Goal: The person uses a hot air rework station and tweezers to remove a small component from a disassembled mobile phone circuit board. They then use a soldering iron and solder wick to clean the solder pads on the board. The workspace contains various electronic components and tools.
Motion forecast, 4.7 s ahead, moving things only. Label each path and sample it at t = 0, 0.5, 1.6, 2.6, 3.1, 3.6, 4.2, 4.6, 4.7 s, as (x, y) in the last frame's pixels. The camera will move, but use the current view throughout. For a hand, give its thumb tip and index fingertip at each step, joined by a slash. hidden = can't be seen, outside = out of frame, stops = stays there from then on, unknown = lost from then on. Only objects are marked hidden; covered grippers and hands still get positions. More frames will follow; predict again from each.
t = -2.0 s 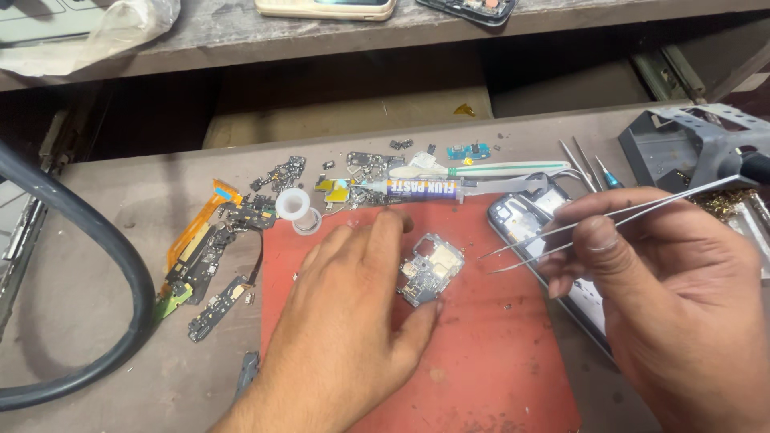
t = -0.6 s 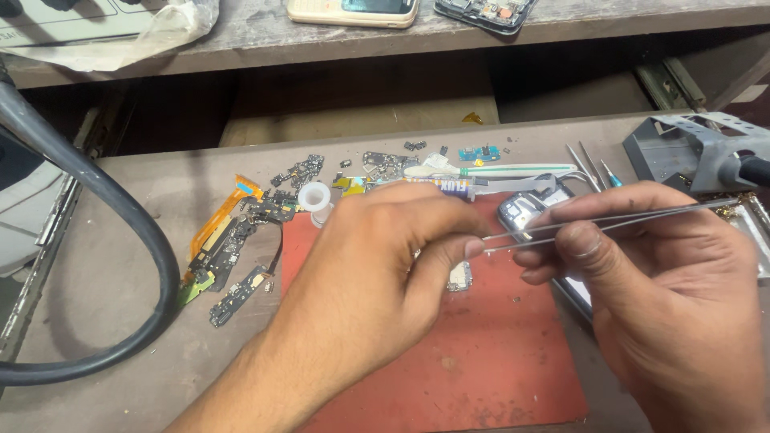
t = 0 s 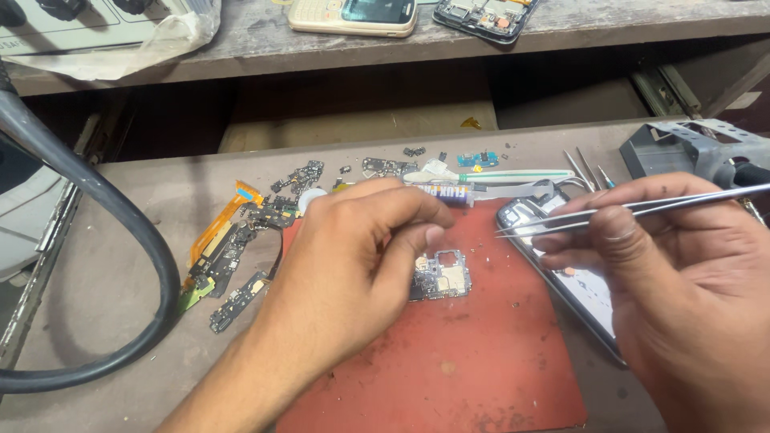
small phone circuit board: (440, 277) (433, 272) (430, 270) (426, 267) (429, 265) (440, 266) stops
curved silver tweezers: (632, 212) (617, 212) (563, 220) (551, 224) (570, 211) (630, 206) (685, 184) (664, 166) (685, 161)
flux paste syringe: (440, 192) (440, 192) (440, 192) (440, 192) (440, 192) (440, 192) (440, 192) (440, 192) (487, 186)
left hand: (418, 232)/(440, 219) (411, 299)/(412, 234) (407, 301)/(408, 247) (401, 290)/(401, 239) (407, 291)/(409, 238) (401, 280)/(408, 225) (384, 226)/(406, 199) (440, 225)/(449, 201) (466, 206)/(482, 182)
right hand: (604, 206)/(597, 201) (562, 230)/(567, 209) (529, 238)/(530, 214) (519, 238)/(521, 220) (532, 222)/(536, 208) (570, 220)/(584, 203) (666, 176)/(675, 173) (606, 181)/(614, 163) (616, 179)/(621, 160)

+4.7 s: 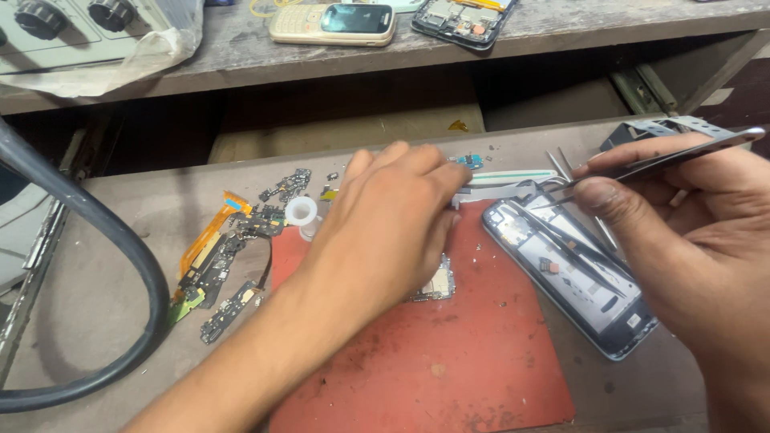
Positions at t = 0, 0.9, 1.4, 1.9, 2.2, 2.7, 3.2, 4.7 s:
curved silver tweezers: (650, 165) (708, 161) outside outside outside outside (626, 202) (428, 220)
straight dark tweezers: (570, 247) (570, 247) (587, 256) (589, 221) (624, 234) (615, 235) stops
flux paste syringe: (462, 196) (480, 189) (434, 199) stops
left hand: (445, 215)/(459, 191) (462, 193)/(479, 171) (534, 229)/(560, 228) (541, 184)/(557, 196) (571, 188)/(594, 200) (572, 173)/(606, 176) (509, 235)/(523, 199) (402, 231)/(398, 228)
right hand: (586, 184)/(590, 165) (623, 178)/(632, 157) (710, 156)/(702, 157) (760, 147)/(734, 151) outside/(747, 144) (726, 158)/(721, 150) (575, 202)/(594, 183) (502, 219)/(515, 207)

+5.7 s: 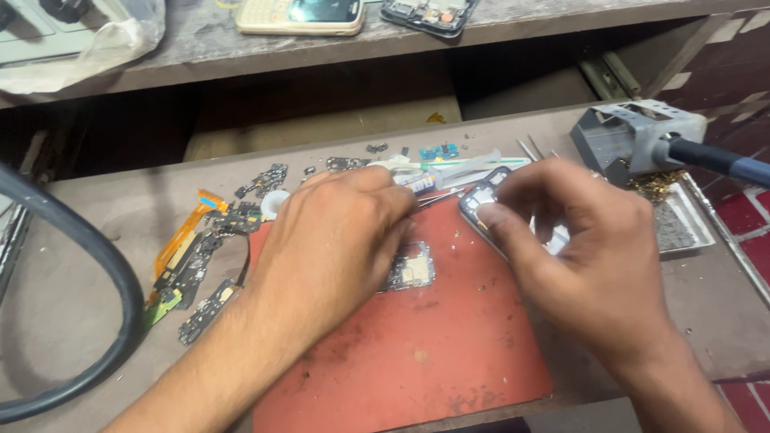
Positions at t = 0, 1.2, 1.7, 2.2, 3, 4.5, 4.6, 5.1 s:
blue-handled soldering iron: (725, 162) outside outside outside outside outside outside outside
left hand: (399, 226)/(396, 227) (649, 126)/(643, 115) (656, 135)/(645, 122) (653, 138)/(640, 128) (657, 137)/(647, 128) (645, 137)/(637, 127) (647, 139)/(637, 126) (635, 128)/(664, 94)
right hand: (493, 215)/(508, 202) outside outside (716, 195)/(733, 169) (710, 205)/(708, 196) outside/(750, 202) outside outside

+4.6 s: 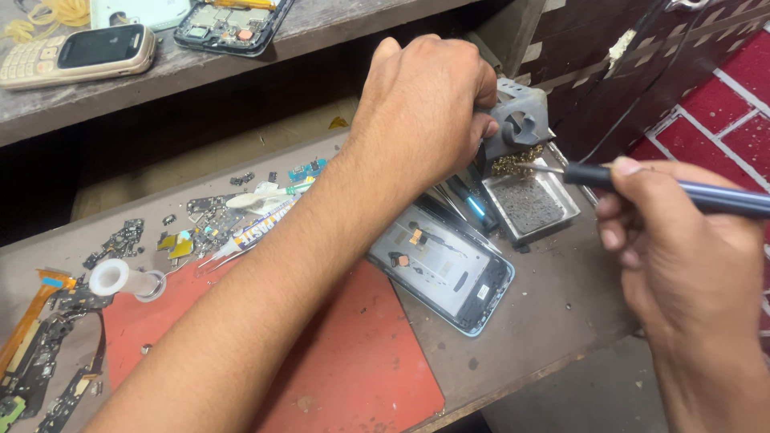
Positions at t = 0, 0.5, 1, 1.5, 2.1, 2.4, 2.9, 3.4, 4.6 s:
blue-handled soldering iron: (692, 194) (717, 222) (612, 210) (506, 241) stops
white plastic solder spool: (126, 280) (126, 280) (124, 281) (123, 281) (169, 294) (185, 285) stops
left hand: (489, 125)/(478, 114) (462, 121)/(477, 84) (244, 189)/(262, 153) (138, 291)/(123, 259) (227, 322)/(188, 231) (238, 308)/(201, 216) (235, 309)/(203, 218) (236, 307)/(207, 218) (237, 304)/(210, 220)
right hand: (627, 167)/(616, 175) (678, 199)/(634, 181) (579, 200)/(542, 184) (460, 222)/(438, 236) (457, 227)/(451, 237) (453, 227)/(445, 240) (453, 229)/(452, 248) stops

